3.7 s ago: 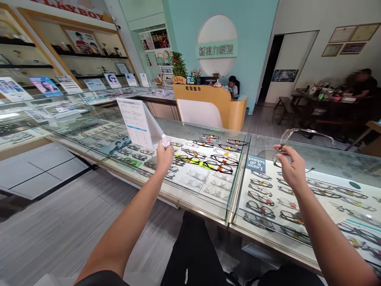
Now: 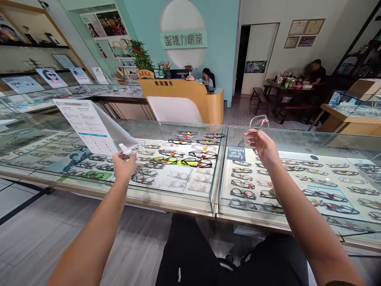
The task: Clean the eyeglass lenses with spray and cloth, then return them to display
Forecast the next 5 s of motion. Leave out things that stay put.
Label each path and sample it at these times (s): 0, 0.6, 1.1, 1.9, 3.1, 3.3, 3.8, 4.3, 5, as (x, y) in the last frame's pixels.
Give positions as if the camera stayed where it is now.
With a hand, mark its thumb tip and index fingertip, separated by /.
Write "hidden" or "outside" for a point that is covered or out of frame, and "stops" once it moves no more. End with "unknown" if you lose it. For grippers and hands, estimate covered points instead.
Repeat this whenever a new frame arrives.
clear-framed eyeglasses: (256, 132) (275, 127) (284, 129) (281, 130) (238, 138) (237, 140) (236, 141) (236, 140) (233, 142)
beige cleaning cloth: hidden (285, 193) (288, 181) hidden (228, 133) (229, 135) (231, 138) (230, 137) (229, 140)
right hand: (258, 133)/(249, 132) (273, 128)/(265, 127) (283, 128)/(275, 127) (279, 129)/(271, 129) (245, 137)/(237, 142) (244, 139)/(236, 144) (240, 142)/(233, 149) (235, 146)/(228, 153) (235, 145)/(228, 154)

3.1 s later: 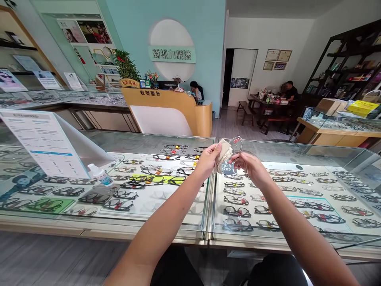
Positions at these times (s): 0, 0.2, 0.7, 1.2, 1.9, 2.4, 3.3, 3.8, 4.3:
clear-framed eyeglasses: (233, 155) (231, 156) (231, 158) (231, 158) (228, 160) (249, 149) (242, 151) stops
beige cleaning cloth: (223, 151) (224, 153) (226, 156) (226, 156) (226, 160) (226, 161) (235, 173) (237, 172) (236, 169)
left hand: (224, 144)/(225, 150) (225, 146)/(227, 152) (230, 149)/(231, 154) (235, 151)/(231, 155) (228, 145)/(229, 156) (227, 145)/(231, 154) (243, 162)/(239, 171) (248, 166)/(244, 171) (248, 162)/(242, 164)
right hand: (240, 154)/(232, 159) (239, 156)/(231, 162) (235, 160)/(228, 167) (230, 164)/(223, 172) (231, 163)/(223, 172) (253, 149)/(244, 155) (245, 154)/(235, 156) (249, 150)/(239, 154) (244, 153)/(234, 155)

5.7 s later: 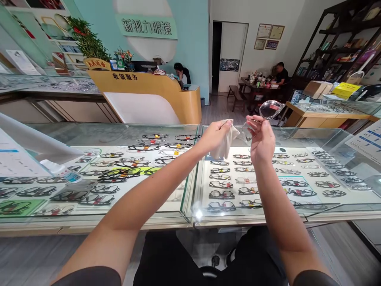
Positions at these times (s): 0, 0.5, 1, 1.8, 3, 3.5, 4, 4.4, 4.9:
clear-framed eyeglasses: (261, 119) (268, 117) (220, 138) (214, 149) (203, 82) (203, 85) (199, 83) (195, 85) (195, 86)
beige cleaning cloth: (225, 141) (243, 146) stops
left hand: (235, 119)/(228, 134) (239, 128)/(238, 130) (211, 150)/(202, 121) (214, 161)/(208, 137) (197, 96)/(173, 68) (198, 97)/(171, 68) (194, 98)/(171, 66) (189, 104)/(166, 69) (187, 98)/(175, 72)
right hand: (265, 121)/(254, 118) (270, 119)/(259, 117) (229, 142)/(224, 153) (219, 150)/(218, 164) (219, 97)/(232, 76) (218, 101)/(231, 79) (218, 102)/(229, 71) (214, 104)/(222, 71) (214, 103)/(214, 72)

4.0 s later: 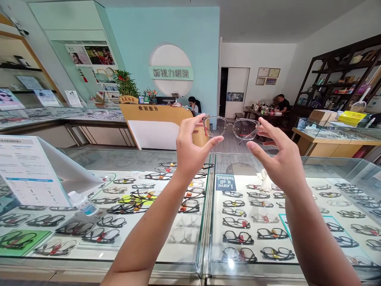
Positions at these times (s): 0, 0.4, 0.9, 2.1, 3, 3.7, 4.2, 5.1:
clear-framed eyeglasses: (230, 128) (225, 128) (221, 126) (234, 130) (233, 137) (231, 145) (231, 143) (232, 132)
left hand: (224, 139)/(207, 115) (218, 143)/(201, 116) (215, 137)/(205, 116) (227, 139)/(209, 113) (228, 144)/(214, 119) (232, 151)/(227, 127) (233, 153)/(223, 123) (236, 145)/(234, 145)
right hand: (248, 144)/(256, 118) (243, 145)/(250, 118) (245, 145)/(246, 121) (257, 130)/(255, 135) (261, 139)/(256, 133) (239, 148)/(238, 150) (237, 150)/(236, 152) (238, 144)/(235, 142)

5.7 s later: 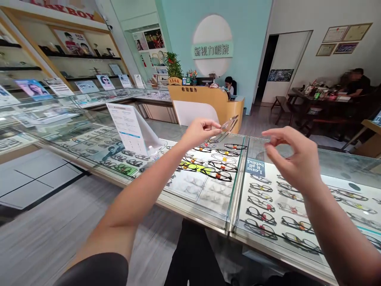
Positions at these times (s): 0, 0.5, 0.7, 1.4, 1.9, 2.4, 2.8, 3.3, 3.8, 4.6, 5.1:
clear-framed eyeglasses: (226, 127) (194, 152) (196, 152) (200, 150) (198, 154) (202, 153) stops
black-framed eyeglasses with orange tag: (201, 149) (201, 149) (201, 149) (201, 149) (201, 149) (201, 149) (204, 145) (251, 129) (274, 154) (267, 155) (263, 153)
left hand: (225, 132)/(221, 132) (196, 152)/(197, 150) (196, 154)/(197, 151) (196, 153)/(197, 151) (196, 153)/(197, 152) (199, 147)/(201, 146) (200, 146)/(201, 144) (240, 130)/(236, 132) (263, 156)/(258, 157) (259, 155)/(255, 158) (257, 152)/(253, 154)
right hand: (265, 145)/(259, 137) (285, 156)/(282, 153) (285, 157)/(283, 155) (284, 157)/(282, 158) (283, 157)/(281, 158) (288, 155)/(285, 156) (288, 155)/(286, 157) (286, 154)/(283, 157) (264, 162)/(264, 163) (297, 150)/(298, 144) (271, 160)/(268, 156)

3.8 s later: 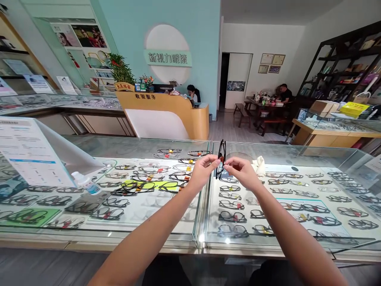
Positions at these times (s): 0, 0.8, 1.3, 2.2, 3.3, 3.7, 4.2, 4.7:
small spray bottle: (91, 187) (91, 187) (91, 187) (91, 187) (88, 181) (85, 173) (208, 152) (208, 162)
black-framed eyeglasses with orange tag: (221, 159) (219, 161) (214, 159) (224, 165) (244, 153) (244, 152) (242, 154) (228, 160)
left hand: (221, 161)/(218, 162) (218, 160)/(216, 163) (216, 158)/(214, 160) (225, 164)/(224, 165) (109, 179)/(78, 174) (108, 174)/(94, 174) (210, 144)/(211, 155) (202, 145)/(211, 166)
right hand: (223, 167)/(224, 168) (248, 150)/(248, 144) (230, 163)/(227, 160) (219, 171)/(220, 169) (241, 154)/(237, 149) (240, 155)/(236, 149) (237, 158)/(232, 155) (228, 162)/(222, 167)

